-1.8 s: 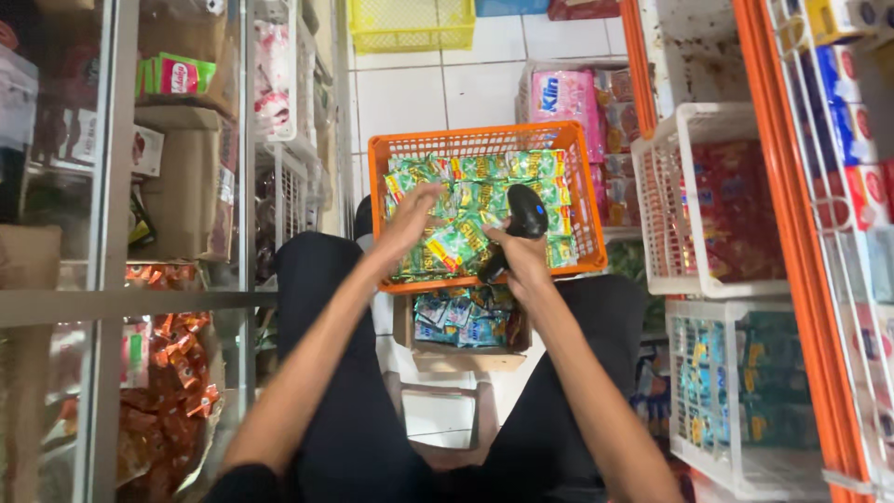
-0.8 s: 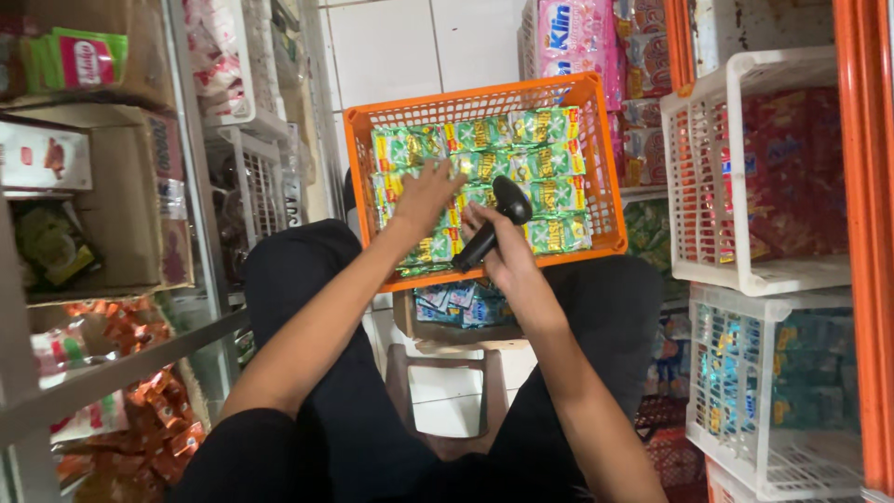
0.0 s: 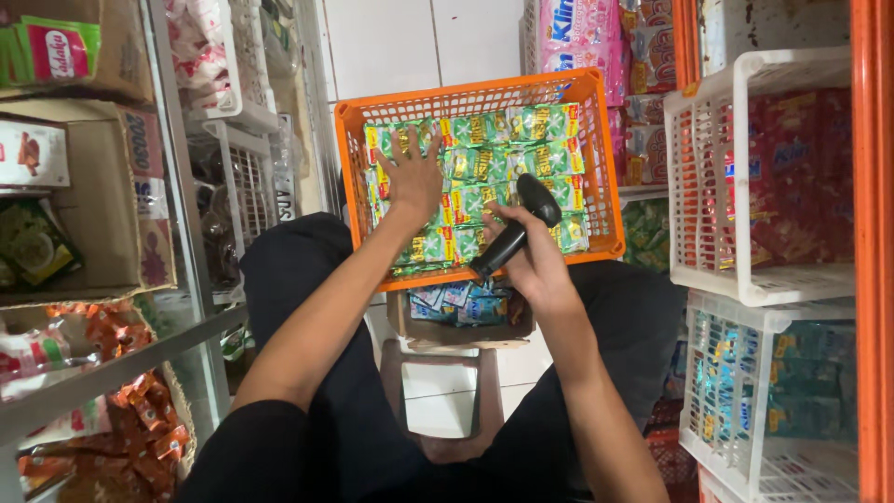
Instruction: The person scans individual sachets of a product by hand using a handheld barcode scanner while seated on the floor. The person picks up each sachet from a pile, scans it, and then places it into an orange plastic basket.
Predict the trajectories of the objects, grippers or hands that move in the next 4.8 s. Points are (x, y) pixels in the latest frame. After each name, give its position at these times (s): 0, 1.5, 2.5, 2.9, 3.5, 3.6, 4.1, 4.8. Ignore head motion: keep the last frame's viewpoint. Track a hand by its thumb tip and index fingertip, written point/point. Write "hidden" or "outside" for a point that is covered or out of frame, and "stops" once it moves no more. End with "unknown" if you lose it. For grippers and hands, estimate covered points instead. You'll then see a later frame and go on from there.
black handheld barcode scanner: (528, 214) (576, 375) (569, 364) (573, 276) (530, 251) (523, 245) (516, 233) (524, 233)
green sachet with silver back: hidden hidden (511, 383) (482, 274) (467, 155) (474, 164) (487, 187) (467, 181)
left hand: (431, 175)/(433, 131) (493, 275)/(486, 273) (494, 414)/(498, 416) (484, 300)/(458, 243) (454, 159)/(438, 132) (462, 172)/(458, 145) (473, 192)/(480, 176) (451, 171)/(451, 161)
right hand: (508, 210)/(508, 208) (549, 371)/(556, 371) (562, 354)/(558, 340) (523, 272)/(550, 265) (498, 260)/(505, 266) (492, 255)/(501, 258) (486, 242)/(490, 248) (492, 240)/(497, 241)

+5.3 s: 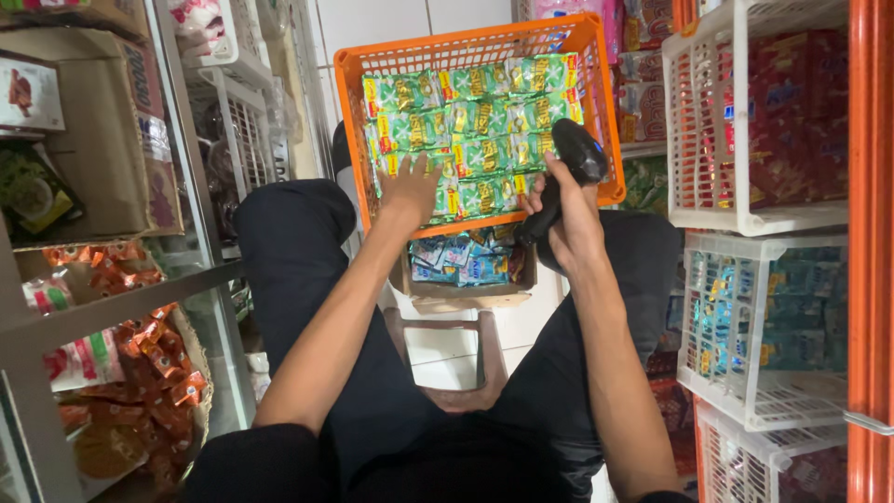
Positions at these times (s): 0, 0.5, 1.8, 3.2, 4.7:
black handheld barcode scanner: (573, 163) (597, 175) (620, 314) (485, 255) (490, 251)
left hand: (425, 191)/(445, 156) (465, 208)/(468, 172) (507, 275)/(508, 267) (425, 143)/(422, 132) (414, 142)/(427, 139)
right hand: (549, 154)/(551, 162) (569, 175)/(573, 183) (598, 314)/(594, 316) (465, 275)/(475, 269) (468, 264)/(478, 255)

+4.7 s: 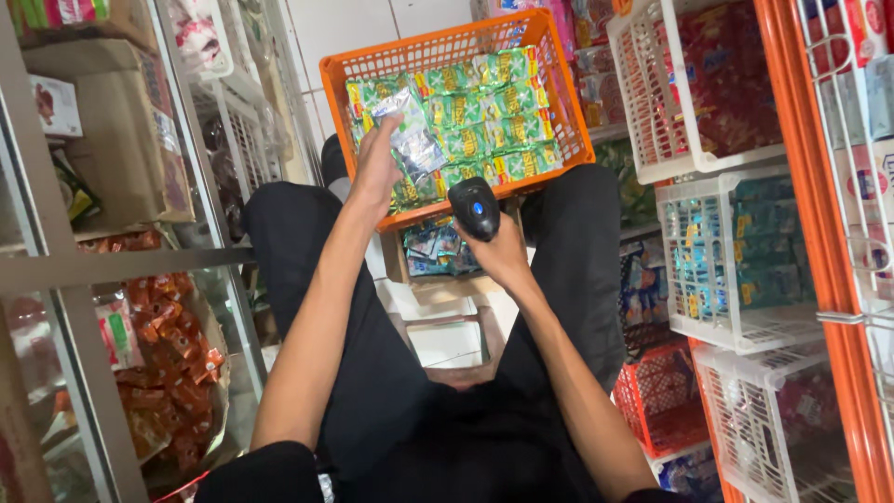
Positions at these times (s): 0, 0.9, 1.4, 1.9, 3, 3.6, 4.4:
black handheld barcode scanner: (475, 210) (472, 207) (506, 193) (560, 185) (646, 303) (645, 260) (627, 260)
green sachet with silver back: (408, 134) (420, 122) (435, 124) (468, 173) hidden hidden hidden
left hand: (396, 114)/(408, 116) (426, 135)/(416, 115) (449, 136)/(418, 110) (473, 174)/(481, 166) (468, 239)/(458, 233) (445, 208)/(446, 214) (460, 221)/(461, 222)
right hand: (456, 223)/(465, 216) (452, 224)/(459, 218) (474, 203)/(481, 217) (532, 184)/(534, 192) (622, 289)/(619, 288) (627, 254)/(625, 260) (607, 255)/(608, 260)

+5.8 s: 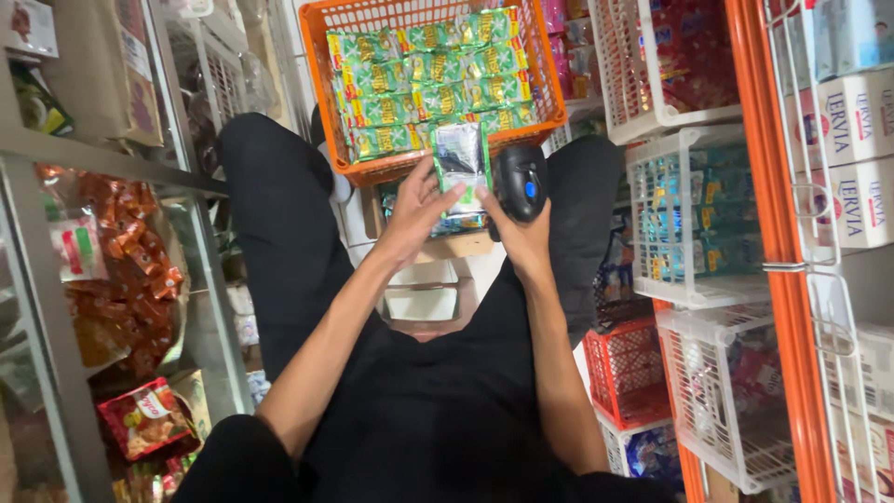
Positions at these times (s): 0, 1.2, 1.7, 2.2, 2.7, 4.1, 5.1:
black handheld barcode scanner: (520, 183) (494, 160) (484, 155) (488, 9) outside outside (516, 226)
green sachet with silver back: (461, 165) (445, 159) (441, 109) (415, 8) outside (425, 63) hidden
left hand: (460, 190)/(450, 152) (443, 177)/(440, 142) (438, 129)/(431, 91) (422, 19)/outside (437, 11)/outside (457, 80)/(437, 48) (405, 179)/(420, 190)
right hand: (479, 193)/(493, 196) (453, 175)/(469, 174) (451, 162)/(452, 169) (459, 15)/(464, 26) (461, 6)/(470, 8) outside/(537, 1) (494, 229)/(499, 232)

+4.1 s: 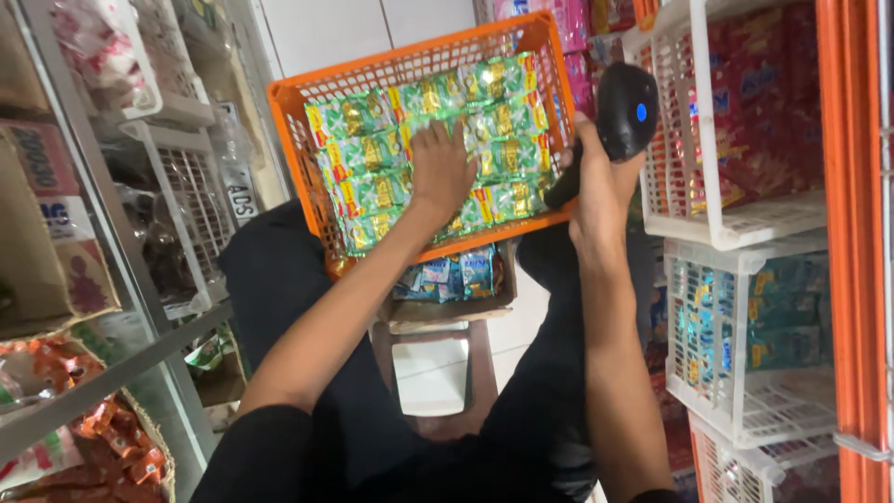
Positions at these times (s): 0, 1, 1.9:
black handheld barcode scanner: (619, 119) (558, 396) (542, 376)
left hand: (475, 159)/(450, 120) (417, 252)/(433, 260) (443, 286)/(433, 283)
right hand: (577, 116)/(588, 118) (531, 398)/(536, 398) (516, 377)/(522, 373)

